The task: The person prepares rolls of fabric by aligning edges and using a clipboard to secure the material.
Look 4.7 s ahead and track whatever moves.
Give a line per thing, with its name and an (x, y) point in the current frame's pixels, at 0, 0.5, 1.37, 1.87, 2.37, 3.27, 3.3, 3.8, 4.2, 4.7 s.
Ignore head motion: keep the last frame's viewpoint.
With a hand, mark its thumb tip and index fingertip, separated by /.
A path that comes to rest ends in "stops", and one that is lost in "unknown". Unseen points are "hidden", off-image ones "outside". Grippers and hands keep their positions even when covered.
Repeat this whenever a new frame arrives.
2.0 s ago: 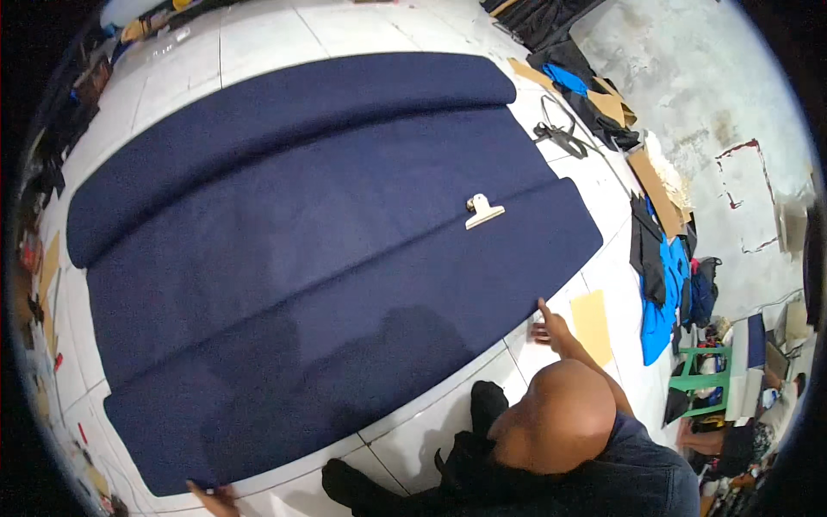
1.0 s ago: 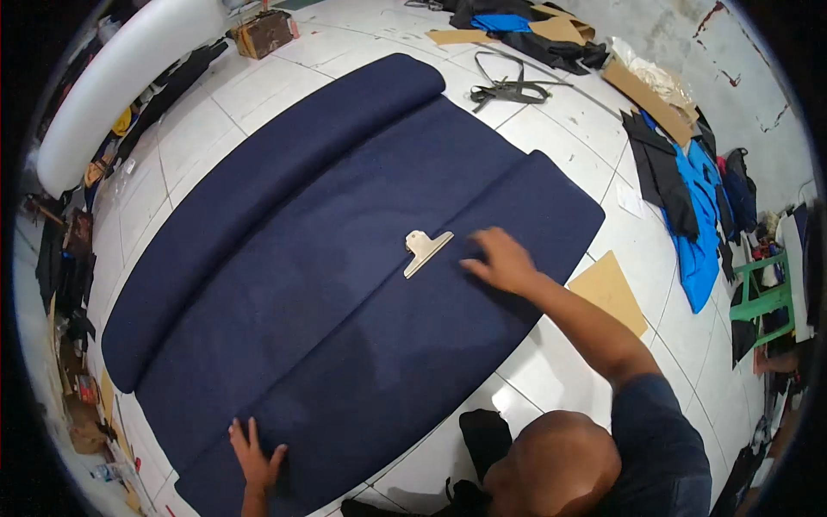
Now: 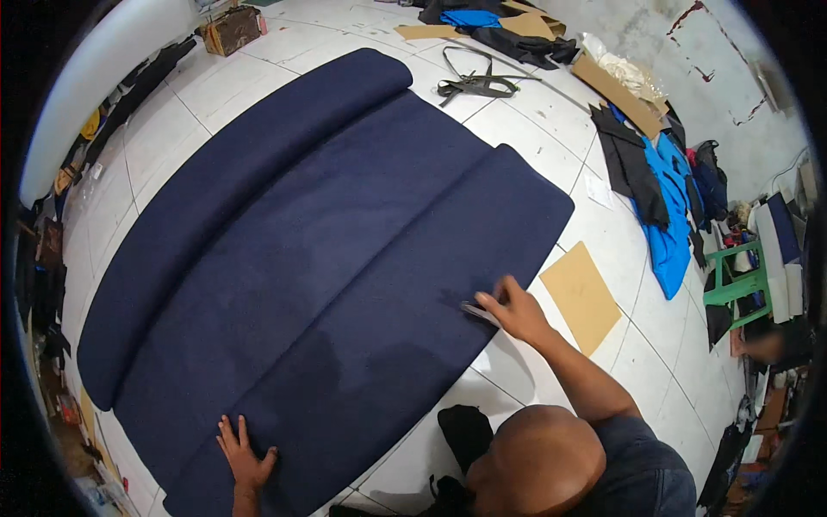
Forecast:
navy blue fabric roll: (317, 271) (317, 271) (290, 306) (268, 347) (247, 334) (258, 278) (256, 277) (257, 347) (261, 366) (265, 360)
large metal clipboard clip: (483, 310) (509, 357) (487, 336) (511, 361) (493, 199) (375, 225) stops
left hand: (274, 446)/(238, 416) (298, 433)/(265, 403) outside outside (162, 513)/(170, 510) (198, 475)/(207, 470) (200, 474)/(208, 469) (256, 506)/(263, 501) outside outside
right hand: (478, 296)/(498, 295) (525, 361)/(521, 371) (507, 293)/(506, 301) (517, 337)/(514, 350) (485, 165)/(481, 179) (437, 236)/(446, 249) (436, 233)/(443, 247) (484, 244)/(483, 250) (387, 258)/(380, 232) (335, 269)/(341, 256)

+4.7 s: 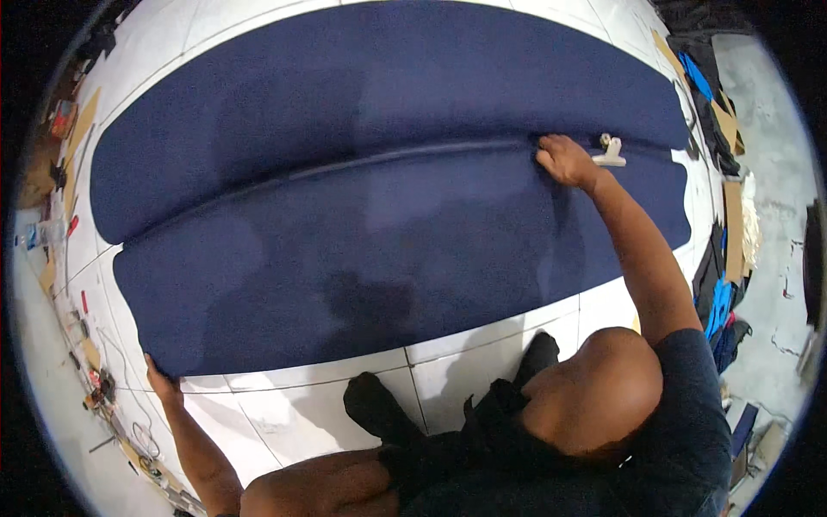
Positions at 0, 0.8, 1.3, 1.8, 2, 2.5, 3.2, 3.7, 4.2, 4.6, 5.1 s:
navy blue fabric roll: (381, 168) (424, 155) (471, 142) (560, 137) (560, 137) (560, 137) (560, 137) (466, 155) (457, 97) (466, 109) (466, 109)
left hand: (147, 349)/(161, 342) (183, 338)/(184, 338) (203, 325)/(197, 326) (426, 193)/(415, 144) (535, 200)/(533, 159) (530, 207)/(526, 164) (535, 219)/(530, 174) (555, 226)/(540, 189) (569, 220)/(559, 183) (568, 224)/(560, 186) (564, 226)/(556, 186)
right hand: (541, 152)/(543, 146) (605, 229)/(620, 222) (603, 257)/(592, 260) (631, 236)/(644, 231) (655, 225)/(662, 227) (654, 190)/(665, 187) (654, 166)/(666, 169) (543, 121)/(517, 145) outside outside/(517, 16) (558, 100)/(565, 95)

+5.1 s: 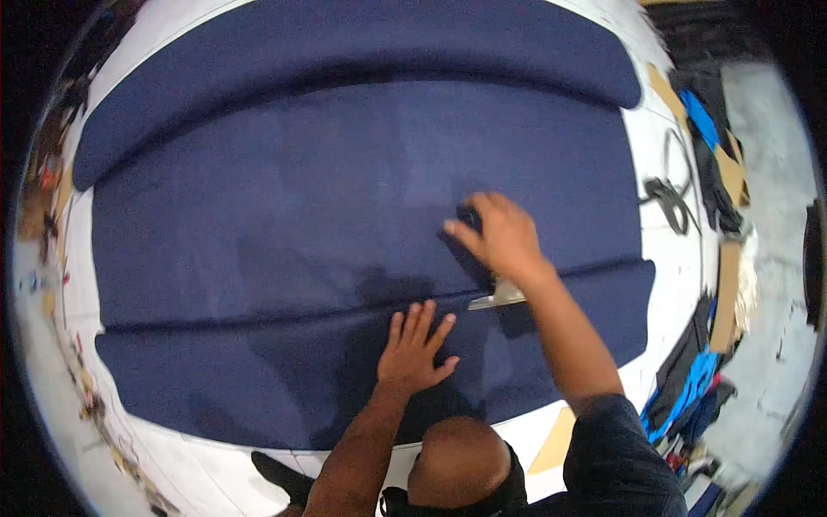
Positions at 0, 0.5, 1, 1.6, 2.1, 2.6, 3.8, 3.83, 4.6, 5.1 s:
navy blue fabric roll: (368, 207) (368, 207) (368, 207) (368, 207) (203, 282) (196, 272) (202, 267) (202, 265) (261, 216) (398, 230)
large metal clipboard clip: (500, 296) (499, 303) (493, 431) hidden hidden hidden hidden hidden hidden (493, 463)
left hand: (455, 359)/(451, 316) (444, 351)/(438, 308) (410, 362)/(412, 324) (141, 414)/(139, 420) (143, 403)/(144, 409) (146, 402)/(144, 409) (146, 403)/(148, 408) (146, 403)/(148, 407) (150, 397)/(149, 396) (154, 293)/(149, 284)
right hand: (449, 219)/(471, 202) (494, 243)/(501, 256) (480, 424)/(494, 419) (519, 362)/(532, 359) (132, 319)/(138, 309) (103, 337)/(113, 319) (107, 318)/(117, 310) (107, 318)/(116, 309) (322, 354)/(336, 316) (532, 409)/(539, 405)

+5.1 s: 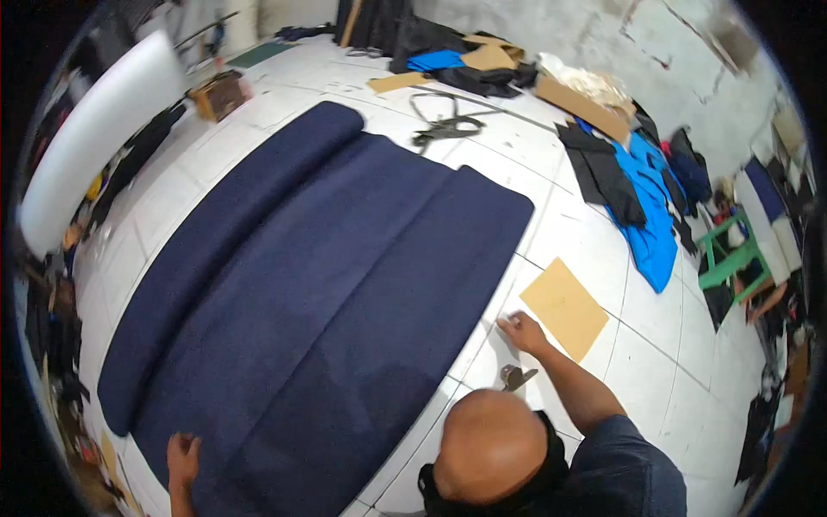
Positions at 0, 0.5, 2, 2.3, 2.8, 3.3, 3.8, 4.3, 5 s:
navy blue fabric roll: (304, 310) (331, 280) (350, 269) (353, 270) (306, 348) stops
large metal clipboard clip: (517, 377) (517, 377) (517, 377) (517, 377) (505, 378) (480, 366) (461, 351) (419, 366) (419, 366)
left hand: (196, 441)/(191, 440) (321, 328)/(306, 323) (330, 337)/(310, 327) (334, 333)/(314, 320) (366, 352)/(345, 326) (413, 382)/(393, 349) (410, 377)/(392, 345) outside/(322, 492) outside/(395, 505)
right hand: (499, 319)/(513, 314) (504, 213)/(523, 211) (518, 205)/(524, 216) (525, 208)/(536, 209) (510, 386)/(509, 370) (494, 365)/(496, 367) (472, 355)/(476, 360) (539, 405)/(496, 374) (478, 411)/(472, 396)

